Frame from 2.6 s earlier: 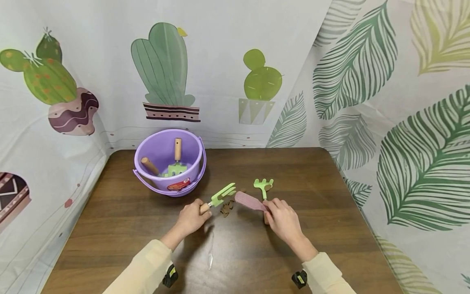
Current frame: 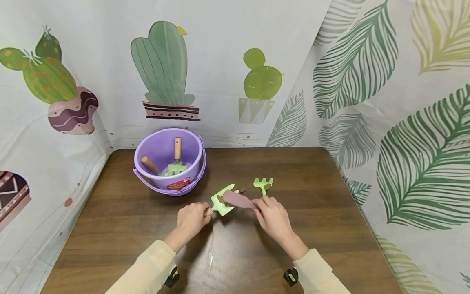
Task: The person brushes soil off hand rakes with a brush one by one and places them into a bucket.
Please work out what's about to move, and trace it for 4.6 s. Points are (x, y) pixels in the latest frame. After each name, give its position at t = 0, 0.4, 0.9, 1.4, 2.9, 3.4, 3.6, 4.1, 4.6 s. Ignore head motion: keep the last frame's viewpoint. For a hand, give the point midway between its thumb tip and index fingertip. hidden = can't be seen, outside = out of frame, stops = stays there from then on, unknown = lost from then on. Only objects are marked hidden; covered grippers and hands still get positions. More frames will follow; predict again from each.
pink cleaning brush: (242, 201) (233, 203) (234, 202) (240, 202) (237, 203) (242, 202) (238, 200) (231, 203) (235, 203)
right hand: (256, 206) (248, 207) (248, 206) (254, 206) (251, 208) (256, 206) (252, 205) stops

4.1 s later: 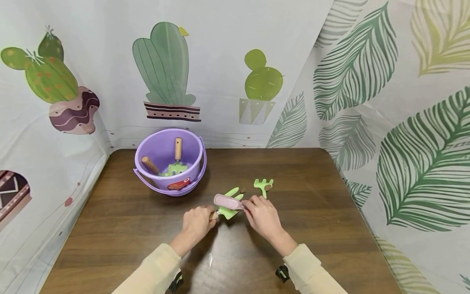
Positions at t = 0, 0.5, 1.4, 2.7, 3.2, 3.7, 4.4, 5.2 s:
pink cleaning brush: (231, 203) (235, 203) (243, 203) (240, 203) (248, 203) (240, 203) (240, 207) (245, 205)
right hand: (246, 208) (250, 208) (258, 208) (254, 207) (262, 207) (254, 207) (254, 210) (261, 209)

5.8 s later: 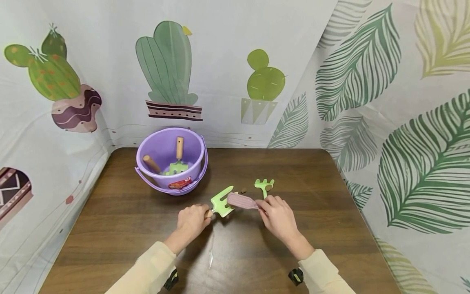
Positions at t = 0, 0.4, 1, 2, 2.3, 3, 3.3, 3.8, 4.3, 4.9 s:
green three-pronged hand fork with wooden handle: (218, 206) (219, 205) (216, 206) (216, 206) (217, 206) (213, 208) (213, 207) (210, 205) (209, 195) (210, 178)
pink cleaning brush: (245, 202) (236, 210) (249, 204) (240, 205) (240, 207) (255, 204) (257, 201) (259, 201) (263, 200) (266, 200)
left hand: (209, 219) (210, 218) (206, 218) (208, 220) (208, 219) (203, 220) (203, 220) (200, 216) (198, 206) (199, 188)
right hand: (260, 207) (250, 212) (263, 208) (255, 208) (254, 210) (269, 208) (271, 207) (274, 207) (277, 208) (280, 209)

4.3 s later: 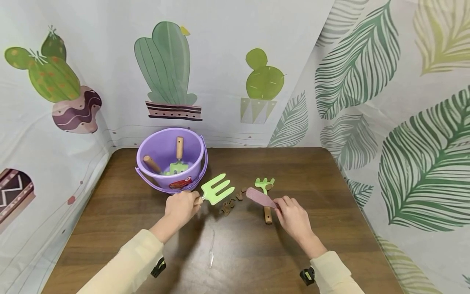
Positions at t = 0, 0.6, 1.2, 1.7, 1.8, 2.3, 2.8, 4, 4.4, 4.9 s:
green three-pronged hand fork with wooden handle: (209, 194) (210, 178) (199, 159) (185, 154) (183, 153) (173, 149) (174, 150) (179, 168) (164, 173) (164, 173)
pink cleaning brush: (263, 199) (266, 200) (266, 200) (266, 201) (266, 201) (267, 202) (268, 202) (278, 199) (287, 199) (299, 204)
left hand: (198, 205) (199, 188) (186, 167) (173, 162) (171, 160) (164, 157) (164, 157) (183, 165) (198, 170) (213, 179)
right hand: (277, 207) (281, 208) (281, 208) (280, 210) (280, 210) (281, 211) (282, 211) (291, 210) (300, 211) (312, 216)

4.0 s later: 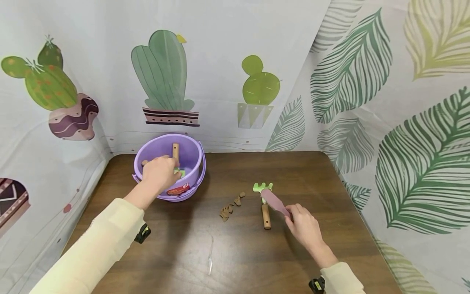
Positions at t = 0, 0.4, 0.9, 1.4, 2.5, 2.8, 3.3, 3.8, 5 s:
green three-pronged hand fork with wooden handle: (176, 174) (161, 179) stops
pink cleaning brush: (276, 203) (285, 203) (297, 208) (306, 211) (310, 213) stops
left hand: (180, 170) (195, 175) (210, 184) (229, 200) (259, 218) (265, 216) (269, 214) (264, 213) (257, 206)
right hand: (289, 214) (298, 216) (310, 220) (318, 224) (323, 227) stops

